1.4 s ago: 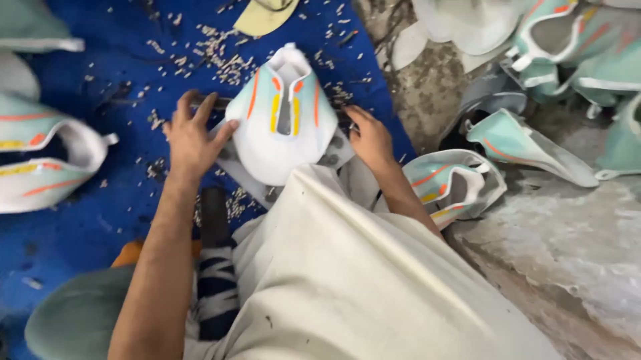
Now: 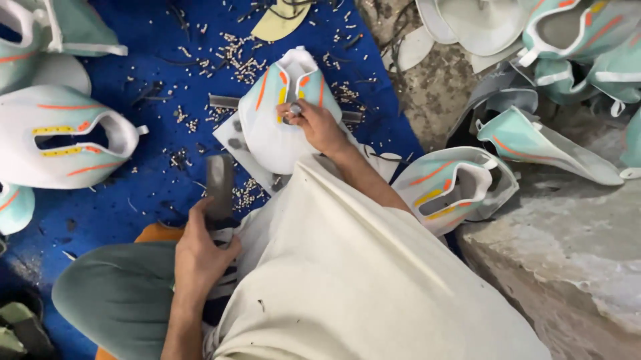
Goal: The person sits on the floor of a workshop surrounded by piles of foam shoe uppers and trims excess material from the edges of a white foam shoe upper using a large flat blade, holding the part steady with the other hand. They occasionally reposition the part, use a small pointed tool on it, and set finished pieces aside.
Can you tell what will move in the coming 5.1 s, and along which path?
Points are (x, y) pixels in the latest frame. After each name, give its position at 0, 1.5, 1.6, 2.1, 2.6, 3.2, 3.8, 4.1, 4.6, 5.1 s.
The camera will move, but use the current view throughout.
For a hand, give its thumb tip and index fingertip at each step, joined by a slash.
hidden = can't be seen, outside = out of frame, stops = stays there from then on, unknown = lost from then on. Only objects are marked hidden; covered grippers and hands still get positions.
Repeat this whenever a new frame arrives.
flat metal blade with cloth-wrapped handle: (219, 208) (271, 147) (253, 140) (280, 128) (275, 124) (266, 131) (173, 189) (263, 141) (127, 274) (196, 136)
small metal hole punch: (294, 110) (300, 91) (317, 82) (309, 84) (301, 86) (298, 79) (319, 59) (330, 68) (282, 89) (287, 68)
left hand: (237, 236)/(208, 197) (280, 178)/(260, 169) (272, 174)/(252, 168) (285, 166)/(262, 158) (280, 160)/(262, 153) (281, 153)/(258, 134) (277, 164)/(225, 146) (276, 178)/(253, 171) (236, 243)/(210, 231) (248, 191)/(219, 177)
right hand: (292, 117)/(287, 108) (307, 99)/(301, 92) (313, 83)/(311, 83) (301, 103)/(294, 92) (304, 93)/(293, 81) (294, 78)/(290, 73) (307, 64)/(305, 62) (330, 64)/(326, 62) (275, 96)/(272, 96) (283, 65)/(279, 68)

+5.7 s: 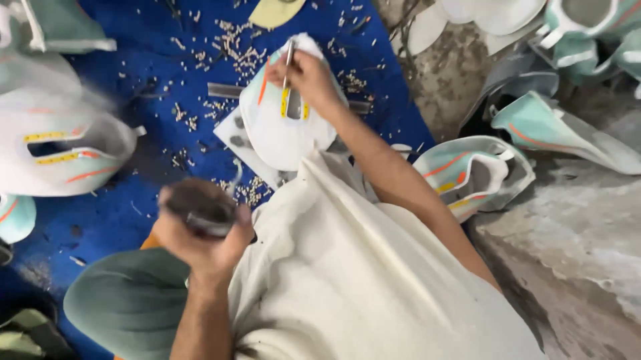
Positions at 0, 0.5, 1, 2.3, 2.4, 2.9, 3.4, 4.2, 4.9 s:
flat metal blade with cloth-wrapped handle: (170, 180) (183, 188) (172, 123) (231, 214) (239, 211) (244, 229) (244, 229) (244, 229) (234, 209)
small metal hole punch: (288, 62) (289, 58) (295, 50) (365, 85) (383, 98) (356, 124) (325, 155) (319, 125) (315, 102)
white and mint shoe upper: (291, 106) (291, 106) (291, 106) (291, 106) (291, 106) (307, 48) hidden hidden hidden
grey knit shoe upper: (518, 76) (518, 76) (518, 76) (518, 76) (518, 76) (527, 92) (275, 107) (309, 96) (294, 115)
left hand: (244, 208)/(200, 191) (254, 184)/(213, 178) (245, 184)/(212, 177) (242, 245)/(204, 237) (241, 225)/(207, 212) (261, 48)/(242, 31) (233, 140)/(222, 136) (258, 124)/(281, 110) (254, 231)/(233, 191)
right hand: (280, 64)/(279, 66) (282, 58)/(279, 61) (287, 47)/(284, 50) (373, 77)/(361, 74) (384, 91)/(379, 77) (500, 93)/(507, 97) (322, 161)/(316, 147) (348, 108)/(332, 83) (309, 110)/(302, 100)

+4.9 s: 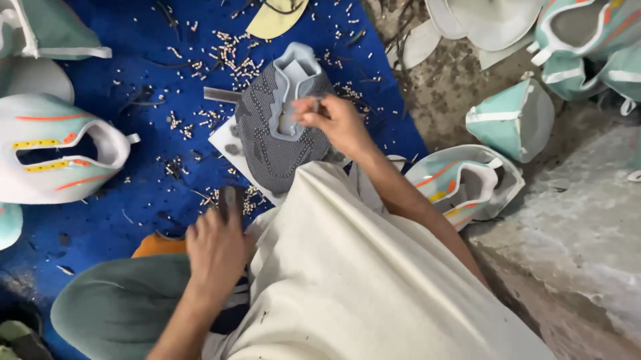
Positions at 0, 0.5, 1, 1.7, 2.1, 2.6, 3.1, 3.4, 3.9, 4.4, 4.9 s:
flat metal blade with cloth-wrapped handle: (230, 215) (225, 215) (178, 203) (168, 311) (235, 152) (259, 143) (254, 144) (182, 282) (204, 167) (256, 154) (233, 184)
small metal hole punch: (312, 107) (294, 107) (294, 130) (298, 114) (309, 88) (314, 67) (325, 59) (309, 68) (286, 97) (279, 105) (271, 114)
left hand: (251, 236)/(230, 196) (238, 246)/(210, 216) (269, 236)/(238, 212) (269, 228)/(234, 207) (272, 210)/(243, 201) (278, 199)/(247, 192) (273, 195)/(249, 189) (281, 215)/(245, 195) (243, 212)/(217, 211) (263, 197)/(239, 195) (258, 196)/(239, 191)
right hand: (307, 115)/(300, 105) (291, 112)/(287, 113) (291, 135)/(280, 123) (293, 112)/(291, 114) (302, 81)/(297, 86) (311, 59)/(302, 65) (324, 49)/(314, 56) (298, 72)/(297, 72) (278, 96)/(274, 97) (275, 127)/(268, 121) (263, 119)/(260, 108)

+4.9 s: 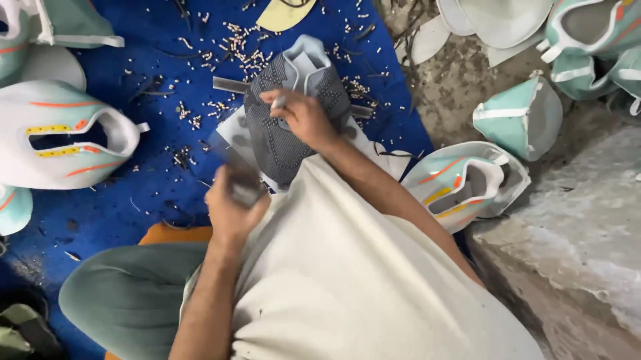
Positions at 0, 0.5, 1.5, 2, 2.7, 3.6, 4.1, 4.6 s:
flat metal blade with cloth-wrapped handle: (238, 170) (253, 138) (183, 233) (237, 207) (234, 233) stops
small metal hole punch: (277, 104) (279, 91) (292, 54) (350, 101) (518, 125) hidden hidden hidden
white and mint shoe upper: (519, 117) (519, 117) (519, 117) (519, 117) (533, 124) (255, 129) (314, 5) (299, 99)
left hand: (263, 186)/(244, 180) (261, 177)/(243, 176) (265, 162)/(239, 152) (244, 236)/(213, 224) (154, 117)/(152, 116) (231, 160)/(227, 143) (255, 42)/(289, 10) (279, 165)/(301, 143)
right hand: (269, 109)/(267, 98) (274, 94)/(271, 81) (283, 62)/(282, 55) (356, 95)/(344, 100) (508, 120)/(519, 122) (331, 149)/(351, 114) (347, 36)/outside (336, 144)/(322, 115)

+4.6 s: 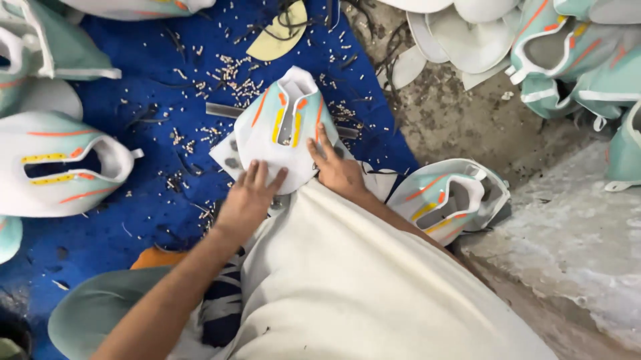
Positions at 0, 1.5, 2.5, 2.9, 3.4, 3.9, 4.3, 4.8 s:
flat metal blade with cloth-wrapped handle: (224, 285) (170, 277) (268, 166) (161, 317) (254, 156) (260, 169) (200, 241) (158, 297)
small metal hole punch: hidden (285, 128) (294, 109) (298, 102) (309, 88) (305, 96) (294, 96) (311, 85)
left hand: (268, 192)/(288, 170) (228, 269)/(165, 230) (273, 210)/(249, 202) (258, 267)/(206, 245) (273, 210)/(247, 203) (273, 209)/(249, 201) (272, 206)/(246, 196) (272, 226)/(243, 225)
right hand: (323, 168)/(307, 141) (283, 135)/(275, 130) (290, 135)/(282, 129) (293, 100)/(291, 101) (300, 91)/(297, 94) (296, 90)/(292, 93) (287, 101)/(286, 99) (304, 83)/(303, 87)

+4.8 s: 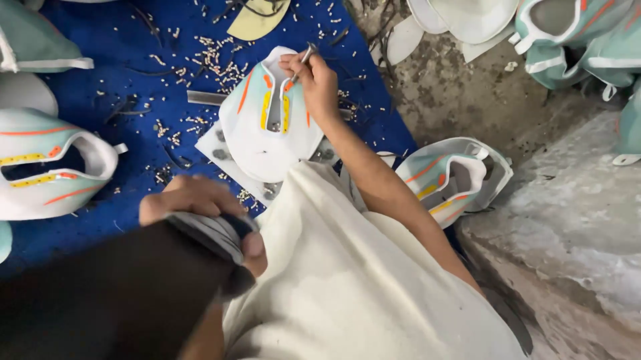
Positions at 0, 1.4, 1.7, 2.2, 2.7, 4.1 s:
flat metal blade with cloth-wrapped handle: (140, 290) (145, 311) (214, 149) (228, 142) (226, 144) (215, 236)
small metal hole punch: (302, 62) (261, 88) (269, 75) (271, 77) (277, 71) (315, 108)
left hand: (261, 213)/(229, 213) (248, 207)/(209, 204) (243, 198)/(219, 195) (256, 188)/(232, 185) (248, 184)/(230, 179) (232, 263)/(197, 260)
right hand: (294, 60)/(294, 65) (252, 92)/(252, 96) (258, 77)/(256, 79) (261, 78)/(261, 80) (268, 70)/(265, 68) (322, 100)/(312, 96)

